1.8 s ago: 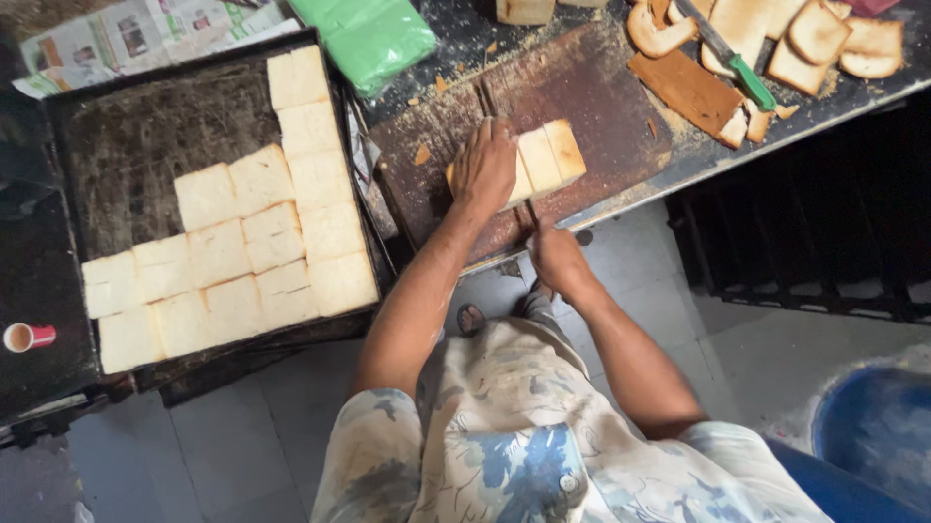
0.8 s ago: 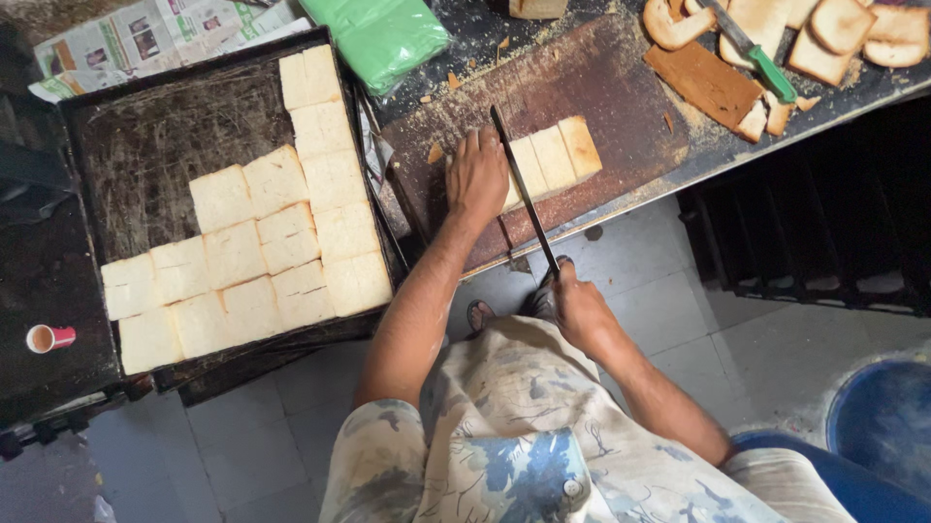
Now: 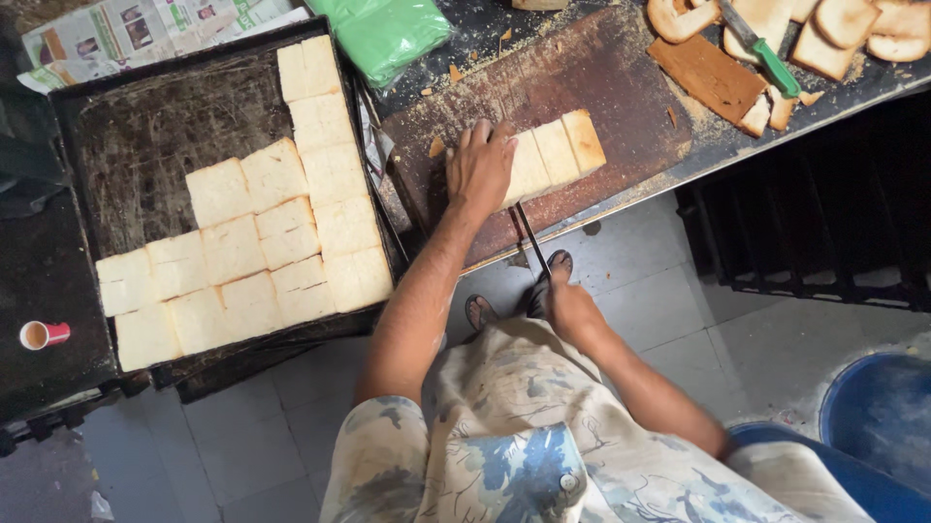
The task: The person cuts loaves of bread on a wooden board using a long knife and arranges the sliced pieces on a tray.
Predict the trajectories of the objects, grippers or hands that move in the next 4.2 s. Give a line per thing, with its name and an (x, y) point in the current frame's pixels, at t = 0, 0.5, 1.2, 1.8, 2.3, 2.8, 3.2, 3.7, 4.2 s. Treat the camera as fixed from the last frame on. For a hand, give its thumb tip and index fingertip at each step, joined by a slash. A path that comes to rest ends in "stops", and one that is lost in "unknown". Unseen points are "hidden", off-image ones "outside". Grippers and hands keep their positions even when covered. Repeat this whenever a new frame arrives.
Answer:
long dark-bladed knife: (529, 235) (510, 153) (511, 194) (516, 221) (495, 201) (571, 170) (565, 185) (539, 203) (514, 196)
thick white bread slab: (528, 166) (528, 166) (528, 166) (528, 166) (528, 166) (528, 166) (505, 199) (479, 220) (482, 217)
thick white bread slab: hidden (505, 167) (511, 172) (512, 168) (507, 169) (513, 184) (500, 218) (490, 236) hidden
left hand: (513, 143)/(508, 132) (480, 130)/(477, 122) (485, 152)/(482, 150) (497, 147)/(495, 141) (491, 149)/(491, 142) (534, 228)/(506, 142) (518, 220)/(460, 159) (494, 246)/(431, 199) (502, 238)/(447, 177)
right hand: (546, 281)/(554, 264) (546, 253)/(552, 239) (538, 289)/(551, 280) (532, 279)/(541, 259) (515, 262)/(522, 251) (584, 280)/(593, 273) (596, 282)/(602, 274) (575, 292)/(578, 283) (547, 285)/(550, 274)

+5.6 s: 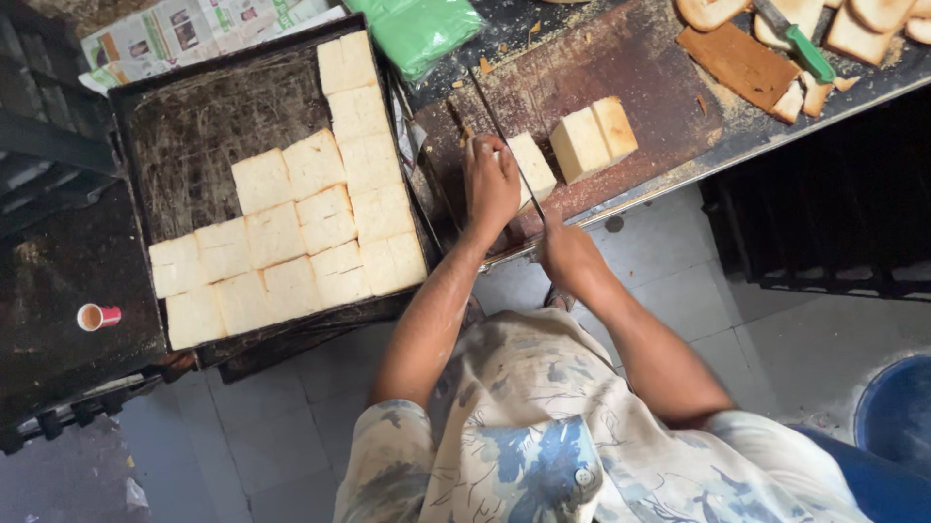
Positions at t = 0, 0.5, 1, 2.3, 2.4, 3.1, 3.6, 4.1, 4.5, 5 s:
long dark-bladed knife: (511, 153) (547, 229) (544, 234) (570, 152) (568, 156) (572, 163) (536, 167) (509, 163) stops
thick white bread slab: (524, 169) (526, 180) (526, 180) (504, 190) (506, 190) (514, 199) (509, 197) (510, 191) (523, 180) (521, 181)
left hand: (505, 153)/(499, 148) (554, 157)/(544, 137) (553, 157)/(543, 137) (473, 212)/(473, 156) (493, 226)/(471, 174) (513, 240)/(468, 171) (532, 231)/(457, 182) (506, 208)/(462, 157) (496, 167)/(493, 157) (503, 166)/(498, 163)
right hand: (543, 240)/(552, 234) (568, 281)/(581, 273) (559, 284)/(574, 272) (606, 260)/(617, 256) (607, 260)/(617, 259) (617, 260)/(618, 251) (580, 250)/(588, 246) (562, 258)/(572, 251) (557, 249)/(566, 241) (551, 234)/(553, 256)

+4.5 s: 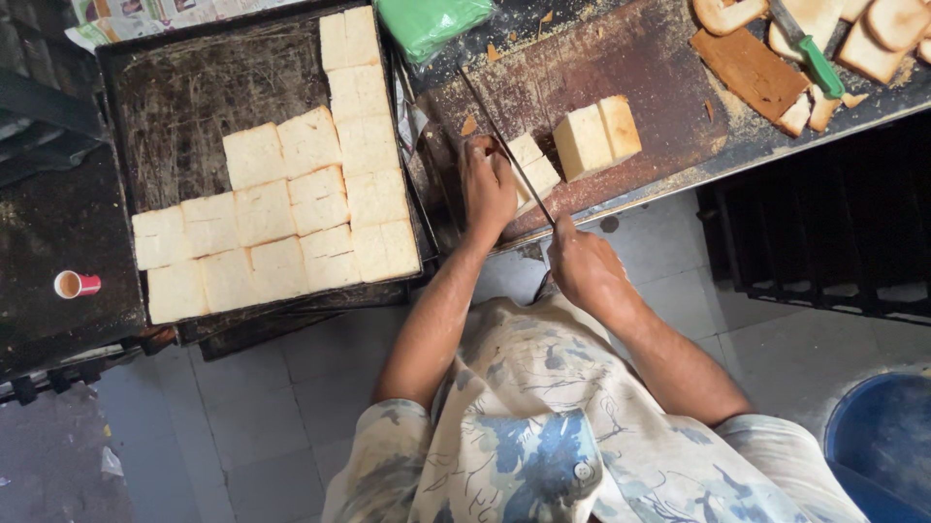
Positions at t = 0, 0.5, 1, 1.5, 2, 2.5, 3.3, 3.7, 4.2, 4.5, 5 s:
long dark-bladed knife: (509, 151) (507, 151) (548, 219) (549, 234) (542, 235) (507, 170) (509, 150) (511, 151) (509, 152) (499, 152) (511, 176)
thick white bread slab: (524, 171) (522, 172) (526, 165) (524, 167) (527, 167) (524, 176) (204, 135) (197, 181) (206, 181) stops
left hand: (497, 158)/(495, 148) (504, 157)/(500, 153) (553, 177)/(546, 143) (552, 184)/(545, 152) (552, 185)/(546, 152) (553, 208)/(545, 154) (241, 123)/(202, 99) (218, 152)/(195, 148) (255, 135)/(191, 120) (548, 231)/(547, 165) (508, 150)/(498, 118)
right hand: (555, 243)/(564, 236) (549, 228)/(550, 251) (577, 272)/(583, 261) (581, 292)/(587, 270) (555, 285)/(569, 278) (541, 242)/(549, 230) (539, 241)/(553, 235) (535, 238)/(552, 237) (540, 236)/(552, 227) (538, 240)/(541, 242) (543, 246)/(551, 239)

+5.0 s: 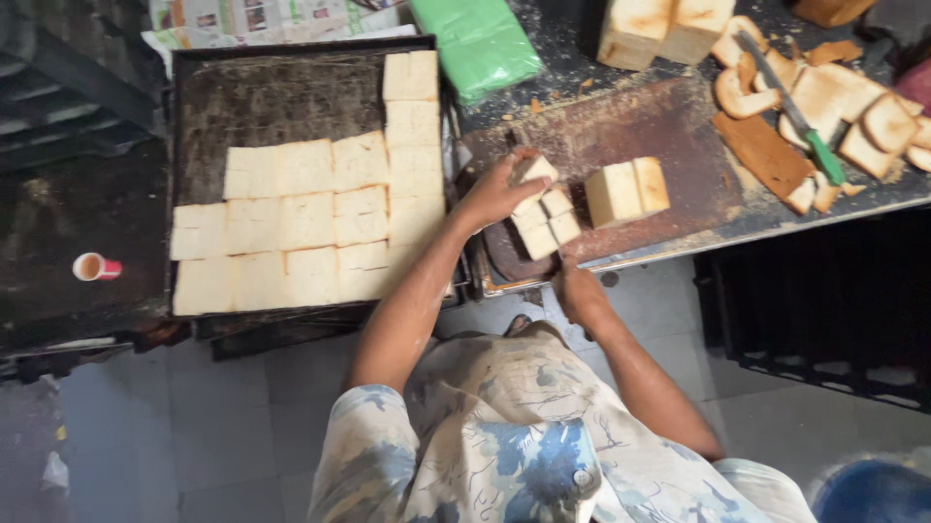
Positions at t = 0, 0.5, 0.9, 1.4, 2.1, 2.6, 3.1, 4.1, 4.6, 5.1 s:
long dark-bladed knife: (541, 208) (548, 190) (543, 184) (560, 188) (674, 178) (643, 154) (609, 165) (634, 197) (604, 231) (616, 218)
thick white bread slab: (535, 176) (203, 129) (231, 168) (219, 157) (220, 174) stops
thick bread end slab with crust: (545, 224) (545, 224) (545, 224) (545, 224) (564, 222) (359, 72) (366, 105) (396, 108) stops
thick white bread slab: (615, 195) (615, 195) (615, 195) (615, 195) (615, 195) (615, 195) (615, 195) (592, 209) (582, 208) (583, 202)
left hand: (551, 181)/(544, 152) (218, 124)/(193, 102) (236, 149)/(220, 140) (272, 127)/(205, 107) (585, 245)/(584, 212) (392, 73)/(367, 46) (390, 89)/(371, 81) (580, 240)/(597, 171) (580, 246)/(557, 158) (580, 236)/(558, 173)
right hand: (562, 277)/(570, 272) (559, 272)/(572, 276) (555, 267)/(569, 272) (568, 267)/(577, 258) (637, 272)/(633, 282) (602, 255)/(598, 262) (580, 255)/(578, 260) (648, 277)/(651, 274) (612, 300)/(613, 296) (616, 292)/(616, 288)

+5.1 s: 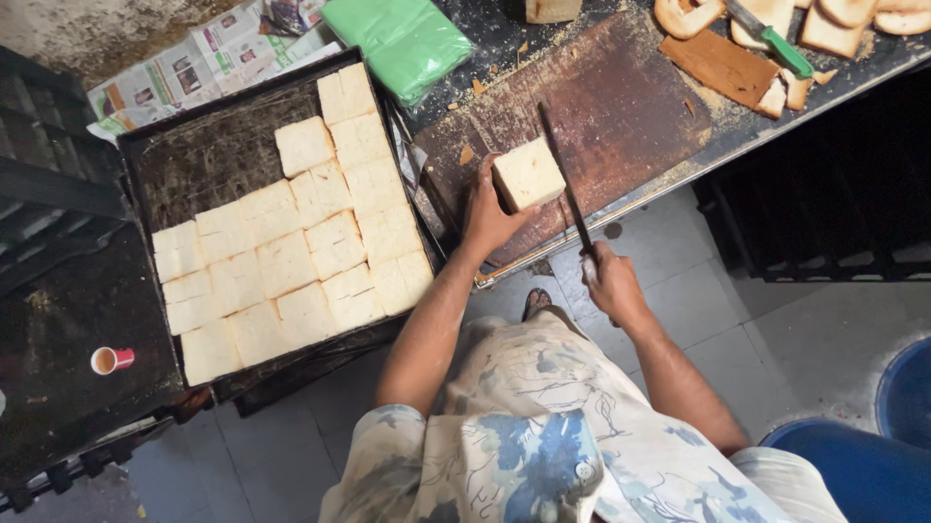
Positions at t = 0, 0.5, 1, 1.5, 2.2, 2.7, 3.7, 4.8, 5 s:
long dark-bladed knife: (566, 182) (530, 152) (529, 157) (545, 195) (549, 226) (547, 238) (598, 162) (512, 182) (526, 206)
thick white bread slab: (528, 174) (532, 179) (535, 178) (534, 178) (536, 182) (539, 185) (516, 196) stops
left hand: (536, 209)/(493, 152) (507, 164)/(486, 138) (515, 159)/(513, 153) (514, 160)/(512, 156) (557, 165)/(545, 144) (559, 170)/(549, 149) (520, 222)/(536, 139) (499, 181)/(493, 169) (500, 181)/(495, 170)
right hand: (586, 258)/(585, 253) (566, 240)/(574, 241) (569, 248)/(578, 248) (578, 280)/(587, 277) (570, 278)/(575, 269) (564, 289)/(571, 287) (606, 256)/(609, 262) (562, 272)/(571, 268) (572, 293)/(582, 288)

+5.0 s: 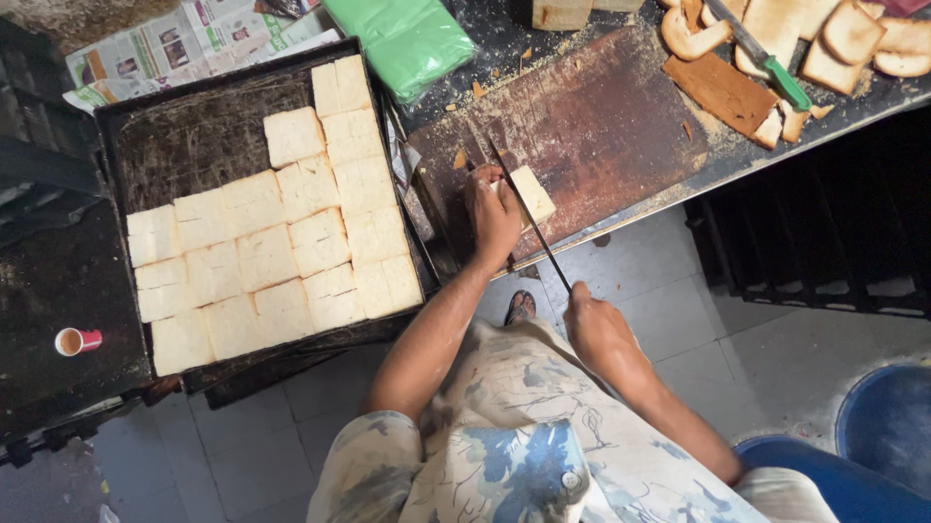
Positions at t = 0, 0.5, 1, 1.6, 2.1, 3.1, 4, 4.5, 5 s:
long dark-bladed knife: (527, 212) (509, 178) (505, 188) (534, 254) (562, 176) (549, 150) (543, 170) (543, 166) (563, 156)
thick white bread slab: (522, 199) (525, 194) (526, 193) (523, 190) (521, 204) (253, 46) (269, 81) (274, 84) (259, 91)
left hand: (502, 185)/(497, 173) (558, 212)/(546, 178) (557, 210)/(542, 176) (558, 210)/(543, 172) (543, 191)/(520, 126) (270, 31)/(235, 7) (297, 59)/(263, 53) (293, 57)/(251, 57) (533, 244)/(537, 188)
right hand: (568, 302)/(577, 298) (553, 268)/(558, 255) (546, 269)/(547, 255) (555, 309)/(565, 303) (577, 288)/(585, 284) (550, 258)/(550, 261) (550, 260)/(551, 260) (555, 258)/(555, 257) (576, 257)/(572, 255)

